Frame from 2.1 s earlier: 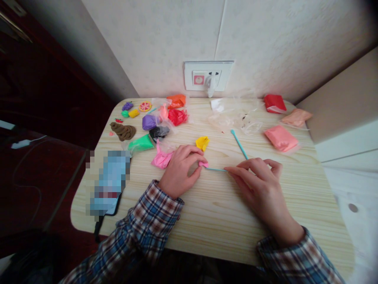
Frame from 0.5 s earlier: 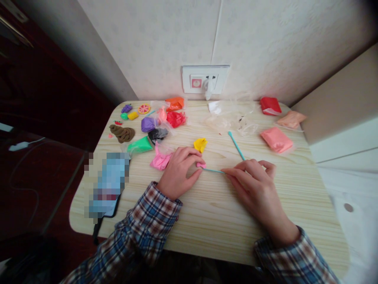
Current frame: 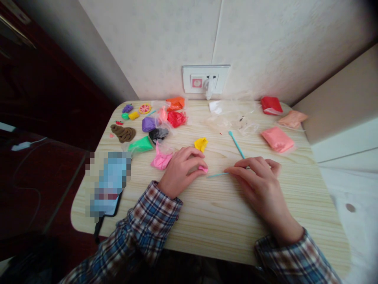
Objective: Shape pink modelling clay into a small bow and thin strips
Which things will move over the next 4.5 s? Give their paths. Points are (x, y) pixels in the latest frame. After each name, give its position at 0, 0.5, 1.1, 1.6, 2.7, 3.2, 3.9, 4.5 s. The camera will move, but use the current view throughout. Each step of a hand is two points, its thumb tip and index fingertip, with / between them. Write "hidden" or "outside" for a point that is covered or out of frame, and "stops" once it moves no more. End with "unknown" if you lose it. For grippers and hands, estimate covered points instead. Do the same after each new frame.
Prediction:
teal plastic clay knife: (226, 174) (224, 174) (222, 172) (224, 176) (229, 168) (220, 174) (237, 167) (236, 167)
left hand: (207, 171)/(207, 170) (205, 175)/(207, 173) (205, 172)/(207, 174) (204, 174)/(210, 168) (204, 176)/(205, 169) (204, 173)/(204, 167) (204, 173)/(205, 168) (213, 183)/(204, 168)
right hand: (235, 173)/(227, 173) (234, 173)/(225, 174) (232, 172)/(223, 172) (233, 174)/(225, 174) (235, 170)/(230, 169) (226, 176)/(223, 180) (238, 170)/(234, 172) (239, 171)/(235, 172)

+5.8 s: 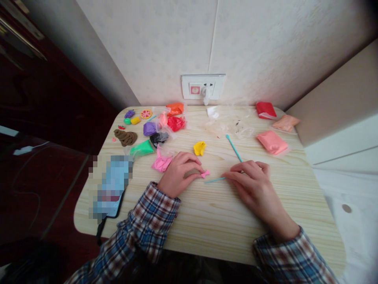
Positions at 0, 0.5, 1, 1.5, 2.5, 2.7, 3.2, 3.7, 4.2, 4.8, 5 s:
teal plastic clay knife: (224, 178) (224, 174) (224, 173) (223, 174) (227, 173) (227, 174) (227, 174) (226, 173) (231, 170) stops
left hand: (203, 175)/(205, 173) (204, 176)/(205, 174) (203, 175)/(205, 174) (204, 175)/(205, 173) (206, 178)/(206, 170) (205, 179)/(208, 170) (206, 179)/(209, 173) (208, 181)/(205, 170) (200, 175)/(204, 163) (200, 173)/(203, 172) (201, 173)/(203, 173)
right hand: (231, 178)/(222, 177) (232, 174)/(224, 174) (231, 173)/(224, 173) (231, 173)/(224, 174) (235, 172)/(225, 172) (235, 172)/(224, 172) (234, 173)/(225, 172) (234, 173)/(225, 173) (239, 172)/(231, 171) (237, 173)/(231, 170) (235, 173)/(230, 171)

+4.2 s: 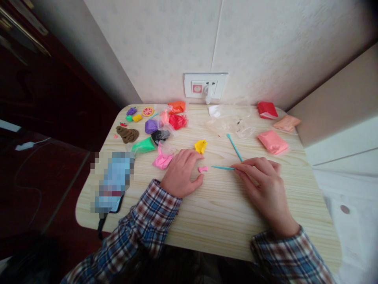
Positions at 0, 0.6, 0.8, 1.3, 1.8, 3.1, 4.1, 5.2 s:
small pink clay bow: (203, 169) (203, 171) (203, 171) (203, 170) (205, 173) (204, 177) (203, 175) (202, 174)
teal plastic clay knife: (232, 169) (230, 169) (231, 169) (229, 171) (228, 174) (226, 170) (236, 166) (242, 175)
left hand: (200, 173)/(204, 161) (200, 171)/(204, 170) (201, 171)/(204, 170) (204, 172)/(205, 171) (208, 175)/(208, 175) (208, 179)/(209, 178) (201, 177)/(204, 171) (200, 182)/(194, 170)
right hand: (239, 171)/(231, 169) (237, 171)/(231, 169) (235, 171)/(230, 169) (236, 171)/(230, 171) (236, 173)/(227, 173) (232, 169)/(224, 170) (244, 167)/(235, 164) (245, 181)/(242, 172)

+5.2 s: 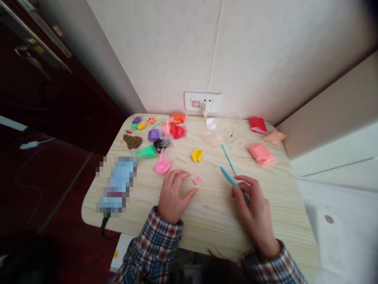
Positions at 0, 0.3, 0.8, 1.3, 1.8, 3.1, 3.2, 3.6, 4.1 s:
teal plastic clay knife: (233, 183) (224, 186) (217, 184) (212, 187) (212, 188) (215, 187) (215, 187) (215, 186) (225, 183)
right hand: (235, 188)/(233, 180) (227, 189)/(223, 188) (218, 189)/(213, 182) (214, 189)/(215, 193) (214, 189)/(214, 193) (216, 189)/(217, 193) (217, 189)/(217, 193) (217, 188)/(217, 191) (226, 185)/(226, 189)

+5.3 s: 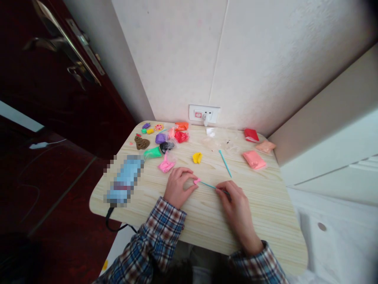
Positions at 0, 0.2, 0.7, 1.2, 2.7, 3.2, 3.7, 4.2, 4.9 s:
teal plastic clay knife: (213, 187) (212, 188) (210, 186) (210, 186) (210, 187) (211, 188) (219, 186) (222, 184) (221, 179)
left hand: (197, 185)/(198, 179) (196, 185)/(198, 180) (197, 185)/(198, 180) (197, 184)/(198, 180) (197, 183)/(198, 180) (197, 183)/(198, 180) (197, 181)/(199, 178) (182, 174)/(185, 168) (171, 176)/(169, 165)
right hand: (218, 190)/(216, 193) (216, 190)/(215, 193) (216, 190)/(215, 194) (216, 190)/(215, 194) (216, 192)/(215, 195) (217, 192)/(215, 195) (224, 190)/(224, 192) (226, 185)/(226, 185) (227, 182)/(227, 178)

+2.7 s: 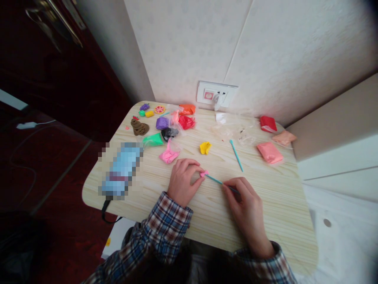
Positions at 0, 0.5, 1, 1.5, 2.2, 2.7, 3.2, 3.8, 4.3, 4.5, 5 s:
teal plastic clay knife: (221, 184) (222, 185) (233, 184) (235, 180) (234, 175) (235, 176) (233, 170) stops
thin teal sculpting stick: (236, 155) (236, 155) (236, 155) (236, 155) (236, 155) (236, 155) (231, 149) (219, 154) (216, 153) stops
bag of bright pink clay: (169, 155) (169, 155) (169, 155) (169, 155) (169, 162) (171, 162) (185, 149) (193, 156) (189, 154) stops
left hand: (203, 176)/(205, 173) (203, 176)/(205, 173) (204, 174)/(206, 171) (187, 166)/(191, 160) (173, 167)/(172, 155) (174, 162)/(177, 161) (188, 154)/(190, 148) (201, 160)/(200, 156) (198, 160)/(193, 153) (196, 159)/(193, 151) (195, 160)/(194, 149)
right hand: (225, 188)/(223, 190) (226, 188)/(223, 191) (234, 186)/(233, 188) (236, 180)/(235, 180) (237, 176)/(237, 172) (249, 172)/(246, 166) (238, 150)/(235, 155) (222, 157)/(220, 159) (222, 159)/(222, 161) (223, 159)/(222, 162) (220, 162)/(219, 163)

